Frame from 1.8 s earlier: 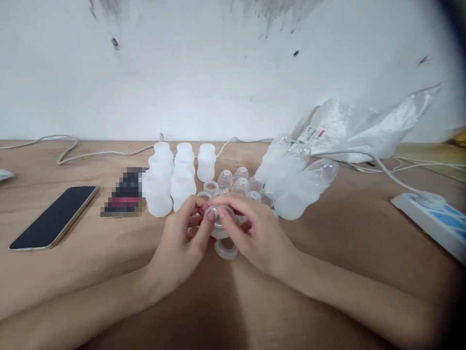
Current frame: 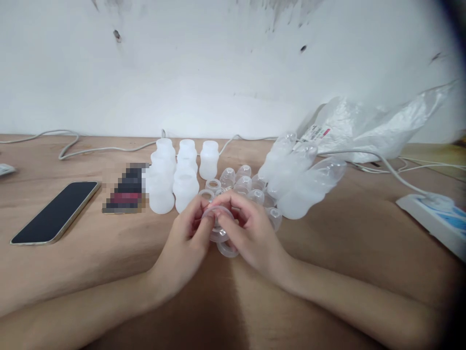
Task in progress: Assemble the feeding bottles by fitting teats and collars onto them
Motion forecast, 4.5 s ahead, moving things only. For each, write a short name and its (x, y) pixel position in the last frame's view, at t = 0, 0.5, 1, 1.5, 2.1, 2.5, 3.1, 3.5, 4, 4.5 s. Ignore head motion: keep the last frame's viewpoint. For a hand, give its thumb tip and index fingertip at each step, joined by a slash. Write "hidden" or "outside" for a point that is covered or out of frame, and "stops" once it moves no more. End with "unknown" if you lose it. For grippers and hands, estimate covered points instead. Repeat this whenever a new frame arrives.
translucent screw collar: (218, 225) (218, 216) (218, 221) (218, 212) (219, 216) (219, 215) (217, 218) (220, 218) (235, 182) (232, 183)
clear silicone teat: (218, 225) (218, 214) (218, 218) (218, 210) (219, 214) (219, 213) (218, 216) (219, 216) (227, 176) (228, 171)
left hand: (218, 207)/(216, 224) (216, 203)/(209, 216) (216, 208)/(207, 221) (219, 204)/(210, 214) (217, 204)/(212, 219) (217, 204)/(211, 218) (215, 206)/(212, 219) (220, 209)/(214, 222) (201, 193)/(175, 167) (195, 193)/(178, 173)
right hand: (215, 211)/(211, 216) (219, 208)/(201, 204) (219, 212)/(202, 214) (220, 208)/(212, 206) (218, 205)/(213, 208) (217, 205)/(212, 209) (219, 208)/(211, 208) (221, 211)/(212, 211) (240, 168)/(236, 169) (241, 176)/(240, 168)

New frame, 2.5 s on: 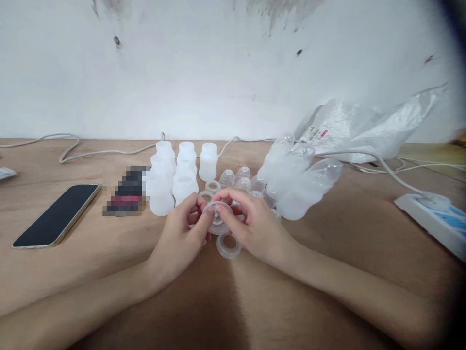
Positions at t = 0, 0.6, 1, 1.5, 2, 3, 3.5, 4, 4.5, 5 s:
translucent screw collar: (218, 217) (217, 220) (219, 219) (233, 184) (231, 185) (229, 187) (226, 190) (226, 203) (224, 200) (221, 192)
clear silicone teat: (218, 215) (217, 218) (218, 217) (225, 178) (226, 173) (242, 178) (238, 180) (240, 197) (236, 192) (232, 183)
frosted white feeding bottle: (185, 191) (185, 191) (185, 191) (185, 191) (185, 191) (197, 218) (195, 218) (204, 213) (200, 211) (194, 210)
left hand: (216, 205)/(210, 220) (215, 207)/(212, 221) (220, 210)/(213, 223) (200, 195)/(175, 170) (195, 195)/(178, 175) (223, 208)/(215, 192) (225, 212)/(206, 201) (223, 226)/(207, 201) (227, 219)/(205, 202) (222, 211)/(201, 197)
right hand: (217, 207)/(212, 211) (218, 210)/(210, 210) (220, 213)/(211, 213) (238, 171)/(234, 171) (239, 178)/(238, 170) (236, 202)/(236, 168) (234, 205)/(231, 175) (218, 205)/(225, 199) (227, 196)/(231, 204) (239, 196)/(234, 206)

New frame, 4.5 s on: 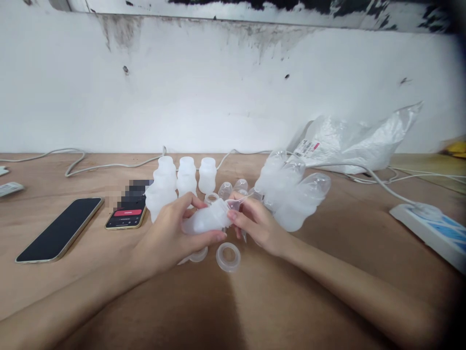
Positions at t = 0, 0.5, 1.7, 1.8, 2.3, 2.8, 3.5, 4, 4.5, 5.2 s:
translucent screw collar: (222, 214) (219, 206) (236, 202) (236, 203) (234, 196) (238, 204) (239, 205) (241, 203) (239, 206) (206, 216)
clear silicone teat: (233, 206) (229, 197) (248, 196) (246, 198) (245, 188) (248, 198) (250, 200) (252, 196) (251, 198) (218, 207)
frosted white feeding bottle: (199, 225) (194, 223) (206, 219) (206, 217) (202, 214) (208, 217) (207, 217) (209, 223) (210, 221) (176, 235)
left hand: (225, 232)/(204, 216) (220, 224)/(201, 210) (220, 219)/(222, 217) (219, 225)/(219, 206) (213, 214)/(218, 201) (217, 225)/(217, 200) (215, 231)/(218, 202) (218, 214)/(227, 221) (223, 232)/(222, 213) (182, 243)/(174, 225)
right hand: (224, 210)/(229, 217) (235, 211)/(232, 219) (230, 208)/(234, 200) (227, 208)/(233, 204) (237, 204)/(229, 172) (237, 194)/(237, 205) (235, 207)/(244, 214) (243, 209)/(226, 191) (238, 211)/(227, 198) (263, 235)/(256, 215)

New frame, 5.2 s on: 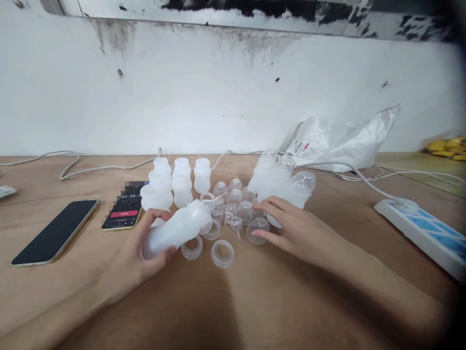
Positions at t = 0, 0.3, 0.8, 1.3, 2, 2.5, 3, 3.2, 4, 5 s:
translucent screw collar: (201, 215) (206, 226) (206, 225) (213, 230) (220, 235) (223, 237) (225, 240) (224, 240) (226, 243) (228, 240)
clear silicone teat: (212, 206) (218, 222) (217, 220) (223, 226) (231, 233) (233, 234) (236, 238) (236, 239) (237, 242) (240, 238)
frosted white feeding bottle: (171, 233) (173, 240) (172, 237) (180, 240) (187, 241) (188, 242) (190, 245) (190, 246) (191, 249) (194, 247)
clear dome cap: (258, 230) (259, 230) (245, 219) (238, 224) (239, 231) (239, 234) (240, 238) stops
left hand: (178, 241)/(170, 224) (177, 247)/(172, 229) (175, 242)/(166, 225) (177, 251)/(173, 226) (179, 255)/(179, 224) (178, 256)/(181, 226) (177, 261)/(183, 230) (175, 263)/(182, 232) (177, 266)/(185, 234) (183, 265)/(187, 231)
right hand: (255, 231)/(249, 213) (257, 231)/(250, 220) (254, 229)/(250, 210) (247, 234)/(241, 215) (245, 240)/(240, 218) (243, 246)/(241, 224) (242, 250)/(239, 225) (242, 252)/(237, 224) (239, 256)/(233, 227) (242, 251)/(236, 223)

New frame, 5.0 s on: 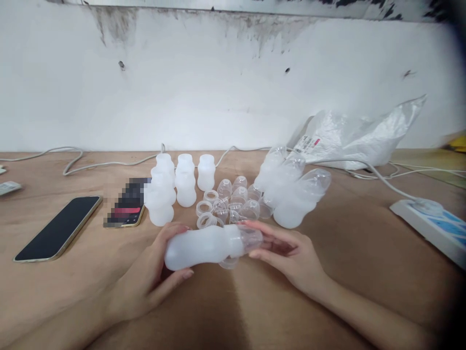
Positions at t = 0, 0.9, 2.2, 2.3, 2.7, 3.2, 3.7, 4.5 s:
translucent screw collar: (233, 240) (329, 209) (332, 212) stops
clear silicone teat: (245, 238) (337, 202) (343, 205) stops
frosted white feeding bottle: (197, 247) (315, 233) (307, 230) stops
clear dome cap: (248, 238) (337, 202) (344, 205) stops
translucent screw collar: (195, 246) (195, 246) (195, 246) (195, 246) (190, 249) (189, 239) (199, 218) (201, 216)
clear silicone teat: hidden (240, 224) (240, 224) (240, 224) (240, 224) (240, 235) (217, 221) (215, 222)
left hand: (186, 266)/(190, 230) (186, 267)/(189, 226) (186, 260)/(197, 244) (190, 263)/(201, 249) (189, 259)/(188, 258) (186, 237)/(187, 247) (193, 211)/(201, 207) (209, 228)/(205, 202)
right hand: (248, 252)/(242, 223) (315, 202)/(350, 169) (319, 214)/(340, 194) unknown

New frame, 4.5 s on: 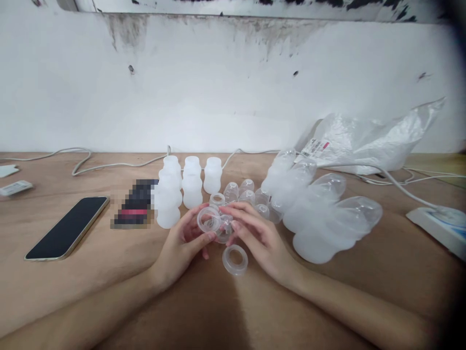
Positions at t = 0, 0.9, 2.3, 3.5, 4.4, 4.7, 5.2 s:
translucent screw collar: (209, 220) (214, 227) (209, 230) (205, 231) (205, 232) (205, 233) (205, 226)
clear silicone teat: (224, 227) (219, 228) (210, 228) (205, 229) (205, 230) (205, 231) (205, 226)
left hand: (217, 232)/(213, 205) (217, 232)/(219, 210) (210, 221)/(205, 226) (207, 220)/(203, 230) (205, 221)/(202, 230) (204, 221)/(201, 233) (204, 218)/(199, 225)
right hand: (229, 224)/(216, 215) (220, 223)/(226, 224) (211, 222)/(210, 221) (203, 220)/(201, 222) (205, 224)/(200, 228) (205, 224)/(200, 228) (208, 222)/(195, 216)

